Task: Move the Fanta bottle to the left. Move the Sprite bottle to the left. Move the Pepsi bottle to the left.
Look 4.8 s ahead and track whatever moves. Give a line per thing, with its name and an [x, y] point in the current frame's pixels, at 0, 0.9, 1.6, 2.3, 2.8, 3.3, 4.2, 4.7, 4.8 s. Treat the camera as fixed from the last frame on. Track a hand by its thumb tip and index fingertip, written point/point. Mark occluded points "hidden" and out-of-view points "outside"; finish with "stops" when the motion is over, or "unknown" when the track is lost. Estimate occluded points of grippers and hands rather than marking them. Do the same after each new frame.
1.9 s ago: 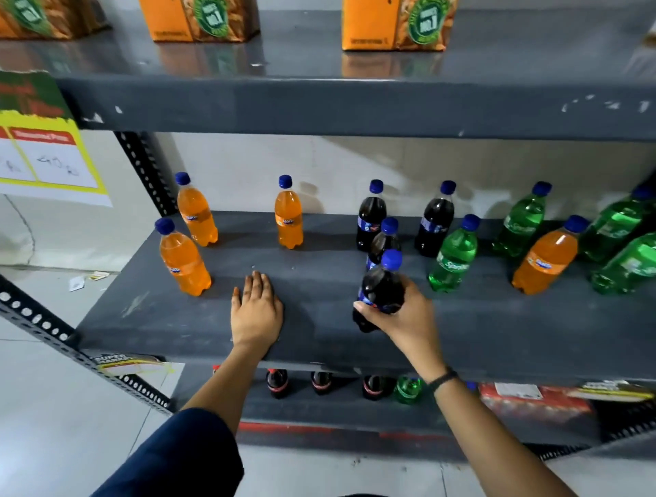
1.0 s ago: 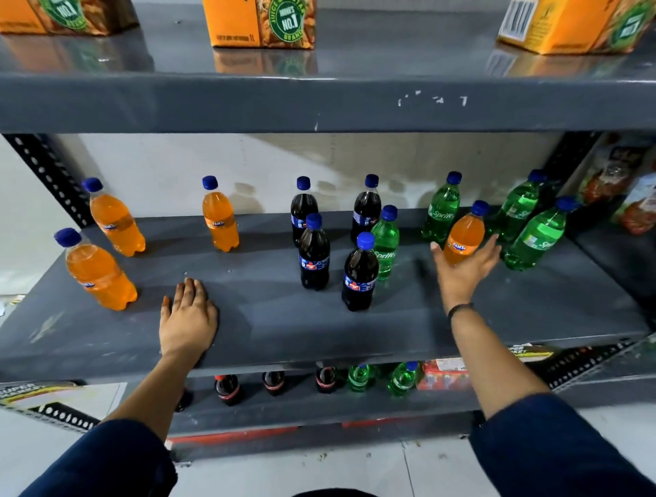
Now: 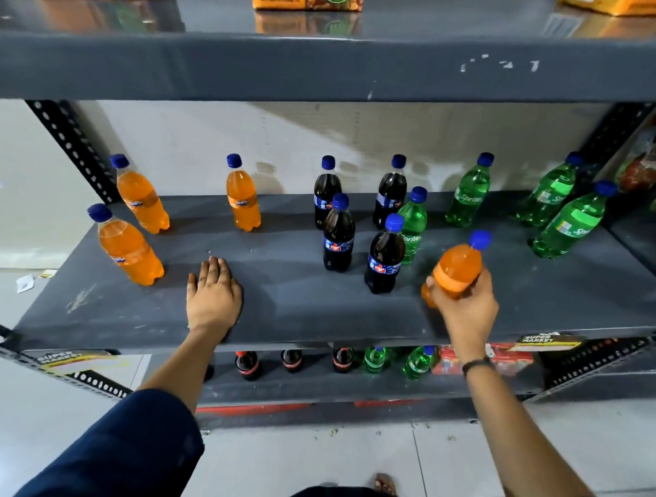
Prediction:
Pepsi bottle: [385, 256] [385, 256] [385, 256] [385, 256] [385, 256] [385, 256] [410, 232] stops
orange Fanta bottle: [455, 271] [250, 235] stops
green Sprite bottle: [411, 225] [411, 225] [411, 225] [443, 233] [497, 227] stops
left hand: [231, 278]/[217, 257] [230, 278]/[215, 259] [323, 292]/[305, 268] [324, 283]/[304, 264] [324, 282]/[305, 264] [324, 283]/[306, 263] [323, 282]/[306, 262] [343, 273]/[304, 244] [350, 269]/[316, 237]
right hand: [422, 285]/[451, 272] [237, 259]/[260, 228] [423, 295]/[422, 297] [424, 254]/[439, 237] [474, 253]/[494, 236] [375, 297]/[398, 256] [397, 263]/[406, 242] [404, 264]/[434, 248] [395, 264]/[427, 243]

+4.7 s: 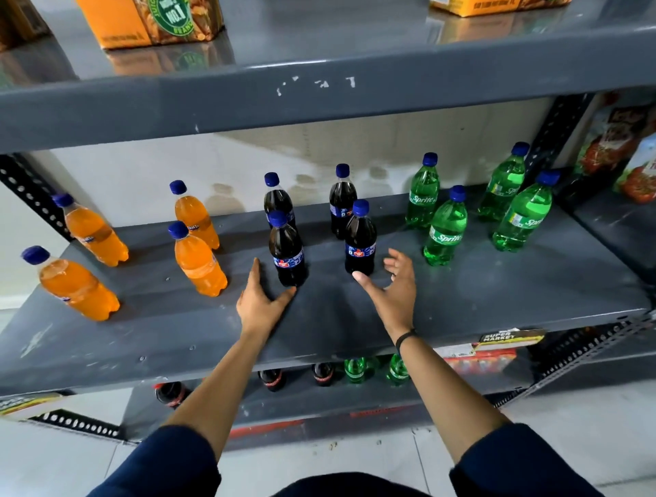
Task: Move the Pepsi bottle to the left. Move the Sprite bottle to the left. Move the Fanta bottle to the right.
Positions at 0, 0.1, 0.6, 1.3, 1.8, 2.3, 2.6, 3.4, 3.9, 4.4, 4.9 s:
left hand: [296, 289]/[258, 262] [304, 283]/[269, 254] [304, 285]/[281, 265] [441, 281]/[415, 255] [459, 251]/[426, 238] [458, 257]/[421, 232] [420, 291]/[401, 270] [115, 304]/[58, 300] [106, 305]/[69, 295] stops
right hand: [355, 274]/[386, 253] [347, 274]/[380, 249] [343, 275]/[366, 249] [507, 258]/[531, 250] [508, 241]/[521, 234] [507, 248]/[532, 231] [479, 265]/[497, 261] [182, 297]/[226, 267] [187, 296]/[217, 268] [195, 299]/[214, 274] [181, 299]/[210, 277]

